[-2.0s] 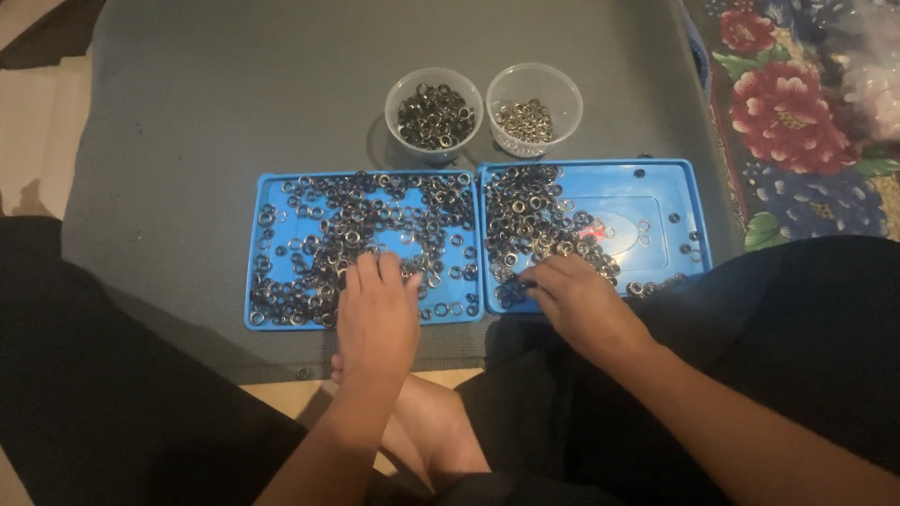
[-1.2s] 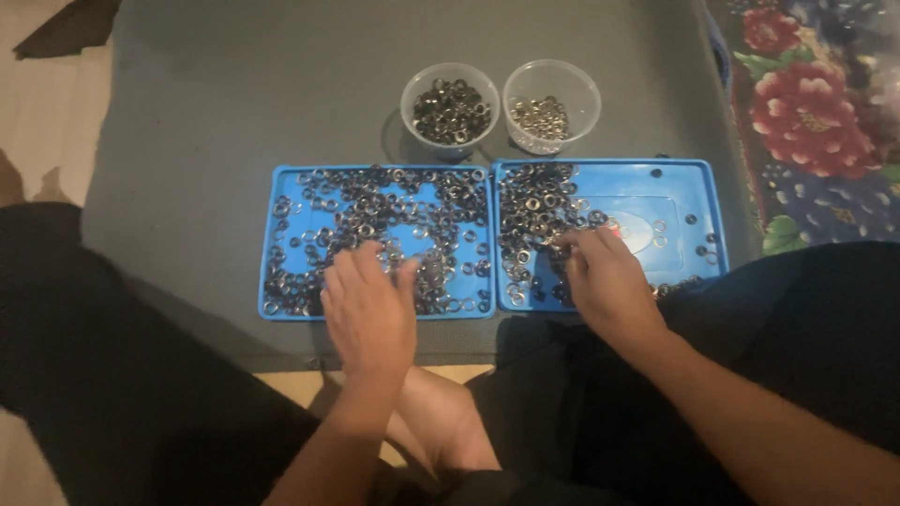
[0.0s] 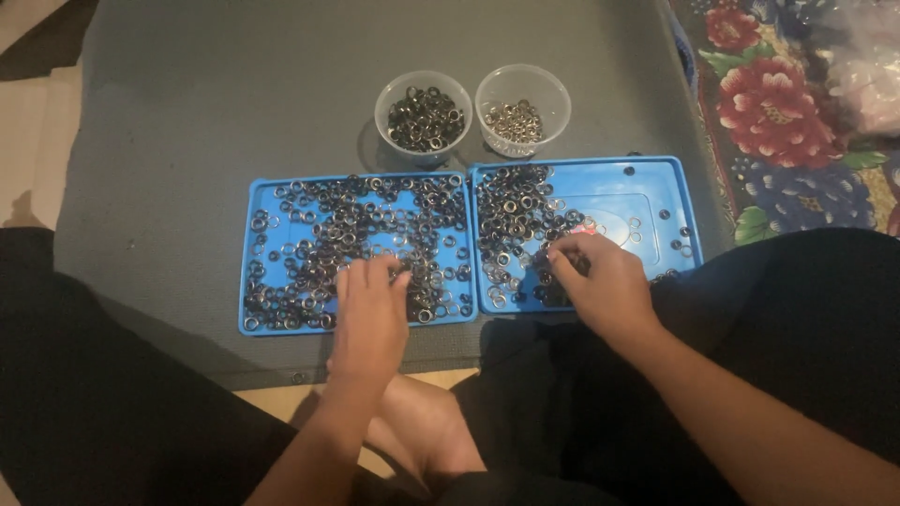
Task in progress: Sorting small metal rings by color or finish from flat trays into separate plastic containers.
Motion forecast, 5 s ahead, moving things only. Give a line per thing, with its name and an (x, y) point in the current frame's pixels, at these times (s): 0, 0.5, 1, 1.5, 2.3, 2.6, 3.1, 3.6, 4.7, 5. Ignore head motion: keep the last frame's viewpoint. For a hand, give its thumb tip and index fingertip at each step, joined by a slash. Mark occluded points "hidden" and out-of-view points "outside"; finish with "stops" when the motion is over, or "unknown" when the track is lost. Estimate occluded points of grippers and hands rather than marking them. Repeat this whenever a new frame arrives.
pile of mixed metal rings: (368, 250) (405, 265) (429, 259) (430, 257) (433, 259) (425, 263) (432, 255) stops
left hand: (402, 275)/(398, 269) (375, 261)/(337, 253) (414, 263)/(408, 260) (429, 271)/(401, 259) (421, 267)/(410, 261) (383, 261)/(389, 249) (432, 272)/(403, 271) (404, 260)/(393, 268) (418, 273)/(411, 283) (416, 271)/(391, 279)
right hand: (558, 259)/(559, 253) (551, 263)/(569, 240) (556, 260)/(555, 241) (556, 264)/(552, 248) (545, 271)/(549, 255) (563, 255)/(562, 239) (541, 279)/(554, 261) (560, 260)/(567, 254) (554, 266)/(556, 261) (573, 237)/(574, 241)

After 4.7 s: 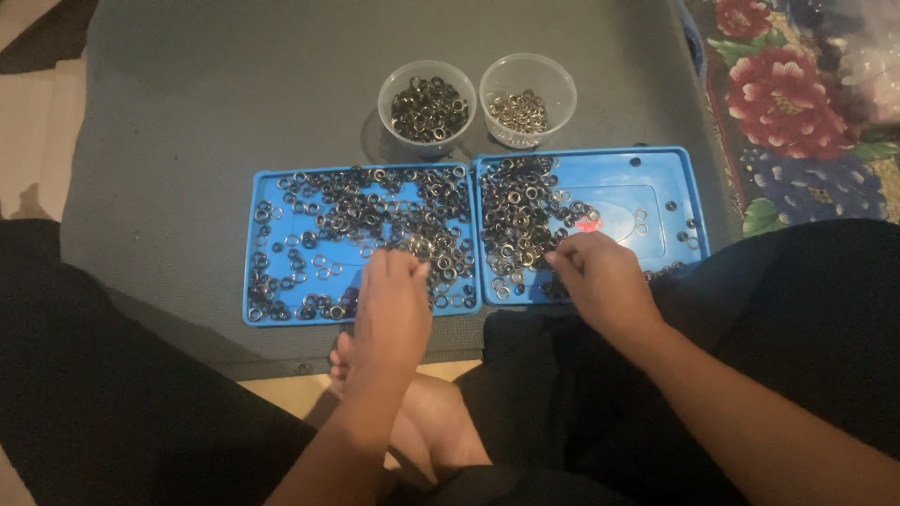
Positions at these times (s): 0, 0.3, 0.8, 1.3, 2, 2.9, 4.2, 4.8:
left hand: (421, 266)/(414, 276) (419, 265)/(394, 272) (401, 257)/(396, 271) (426, 270)/(397, 268) (445, 289)/(419, 275) (445, 298)/(427, 272) (400, 262)/(389, 254) (436, 268)/(411, 281)
right hand: (558, 259)/(560, 254) (577, 230)/(579, 234) (597, 221)/(590, 214) (553, 285)/(562, 271) (583, 235)/(586, 236) (569, 255)/(576, 251) (575, 257)/(581, 245) (554, 262)/(567, 243)

